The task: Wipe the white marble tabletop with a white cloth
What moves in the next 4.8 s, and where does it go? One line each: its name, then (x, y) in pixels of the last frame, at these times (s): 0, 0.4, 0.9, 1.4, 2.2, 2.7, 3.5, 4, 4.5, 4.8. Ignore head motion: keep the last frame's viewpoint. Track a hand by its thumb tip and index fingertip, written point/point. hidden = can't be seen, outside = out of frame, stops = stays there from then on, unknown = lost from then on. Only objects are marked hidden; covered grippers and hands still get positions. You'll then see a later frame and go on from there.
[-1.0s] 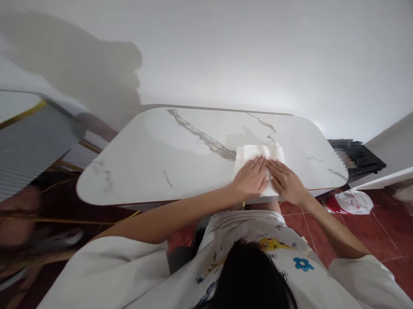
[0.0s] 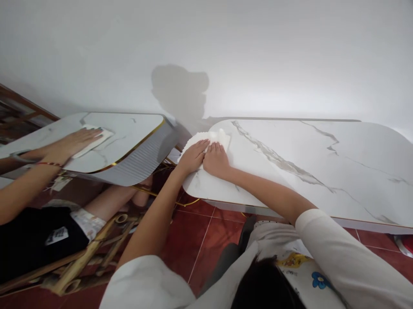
white cloth: (206, 148) (216, 127) (235, 122) (234, 130) (242, 178) (249, 139) (262, 120) (262, 135) (255, 172) (275, 186)
left hand: (204, 153)/(212, 142) (215, 131)/(219, 124) (236, 124)/(239, 118) (233, 134)/(237, 126) (240, 188)/(246, 170) (249, 145)/(252, 134) (263, 124)/(265, 117) (263, 141)/(267, 131) (256, 183)/(260, 165) (282, 197)/(284, 174)
right hand: (206, 155)/(210, 144) (217, 132)/(220, 124) (238, 126)/(239, 120) (235, 137)/(237, 129) (245, 193)/(245, 176) (252, 147)/(253, 137) (267, 126)/(266, 119) (267, 143)/(267, 133) (260, 189)/(259, 171) (288, 203)/(283, 183)

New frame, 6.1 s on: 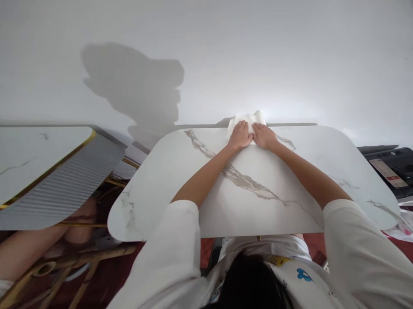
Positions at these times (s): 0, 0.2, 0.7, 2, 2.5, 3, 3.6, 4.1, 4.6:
white cloth: (248, 127) (252, 128) (252, 154) (261, 147) (264, 127) (268, 131) (271, 178) (303, 194) (278, 148)
left hand: (250, 134)/(247, 123) (255, 134)/(253, 123) (257, 162)/(253, 147) (267, 155)/(262, 140) (268, 132)/(264, 122) (273, 137)/(269, 126) (280, 191)/(276, 170) (317, 202)/(309, 182) (285, 150)/(284, 141)
right hand: (254, 133)/(252, 125) (260, 134)/(258, 126) (261, 163)/(260, 151) (269, 154)/(266, 144) (271, 132)/(269, 124) (277, 137)/(274, 128) (284, 192)/(278, 176) (317, 207)/(307, 187) (290, 155)/(283, 145)

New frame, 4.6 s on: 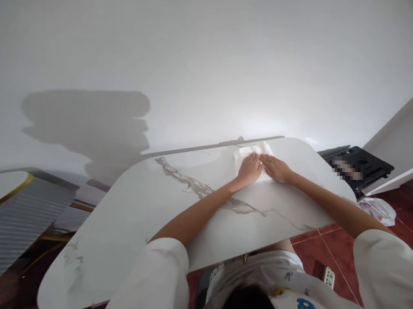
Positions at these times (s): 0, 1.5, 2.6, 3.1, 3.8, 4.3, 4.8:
white cloth: (254, 161) (272, 180) (277, 162) (266, 146) (280, 148) (294, 178) (320, 194)
left hand: (260, 163)/(258, 155) (281, 186)/(277, 173) (284, 165)/(281, 155) (273, 149)/(270, 141) (287, 152)/(283, 143) (305, 185)/(299, 170) (334, 205)/(324, 185)
right hand: (264, 167)/(258, 158) (285, 190)/(276, 178) (286, 167)/(279, 158) (276, 149)/(269, 143) (290, 153)/(283, 146) (309, 186)/(298, 173) (338, 206)/(325, 189)

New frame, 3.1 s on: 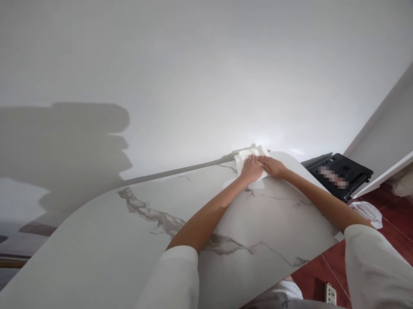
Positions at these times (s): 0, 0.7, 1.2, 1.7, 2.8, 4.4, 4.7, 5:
white cloth: (253, 162) (267, 164) (284, 197) (312, 214) (266, 155) (329, 204) (328, 204) (322, 204)
left hand: (260, 165)/(257, 157) (274, 167)/(270, 158) (296, 205)/(288, 188) (328, 227)/(315, 203) (277, 158)/(270, 150) (339, 213)/(326, 192) (338, 209)/(326, 192) (331, 201)/(319, 184)
right hand: (263, 165)/(255, 159) (278, 168)/(270, 161) (300, 206)/(287, 192) (332, 227)/(316, 209) (279, 157)/(271, 152) unknown

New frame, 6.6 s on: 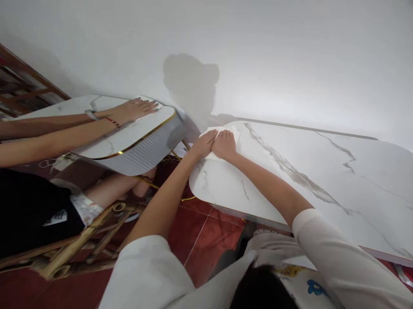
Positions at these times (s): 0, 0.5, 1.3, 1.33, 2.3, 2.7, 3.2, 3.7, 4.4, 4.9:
white cloth: (217, 142) (231, 125) (243, 133) (242, 133) (223, 181) (242, 154) (247, 132) (269, 130) (249, 155) (265, 182)
left hand: (213, 140)/(218, 132) (230, 121)/(233, 117) (242, 133)/(246, 125) (241, 134)/(245, 125) (224, 182)/(228, 166) (241, 155)/(243, 144) (246, 131)/(247, 125) (267, 132)/(271, 124) (247, 156)/(252, 144) (265, 182)/(267, 165)
right hand: (215, 139)/(222, 130) (233, 122)/(236, 117) (244, 133)/(248, 125) (243, 135)/(247, 126) (228, 183)/(231, 167) (245, 155)/(245, 145) (250, 131)/(250, 125) (270, 131)/(273, 124) (251, 156)/(254, 145) (270, 183)/(269, 167)

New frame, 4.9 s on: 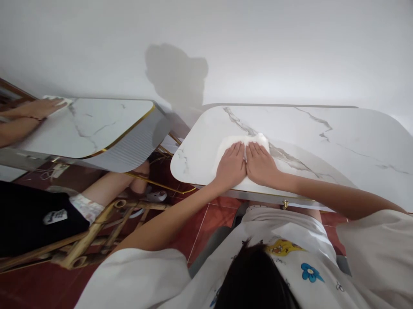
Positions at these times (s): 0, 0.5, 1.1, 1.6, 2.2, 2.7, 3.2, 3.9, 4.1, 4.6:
white cloth: (244, 160) (267, 142) (254, 114) (271, 110) (270, 135) (258, 167) (289, 149) (278, 111) (291, 110) (296, 125)
left hand: (243, 160)/(245, 145) (267, 141)/(268, 130) (252, 113)/(253, 106) (272, 110)/(274, 102) (269, 136)/(274, 125) (257, 169)/(262, 152) (290, 150)/(291, 137) (280, 111)/(279, 103) (293, 110)/(292, 103) (298, 125)/(298, 115)
right hand: (248, 161)/(247, 146) (271, 142)/(269, 132) (255, 113)/(255, 108) (275, 111)/(276, 104) (272, 139)/(276, 127) (262, 172)/(260, 155) (295, 150)/(293, 138) (282, 111)/(280, 107) (295, 111)/(293, 105) (300, 125)/(299, 117)

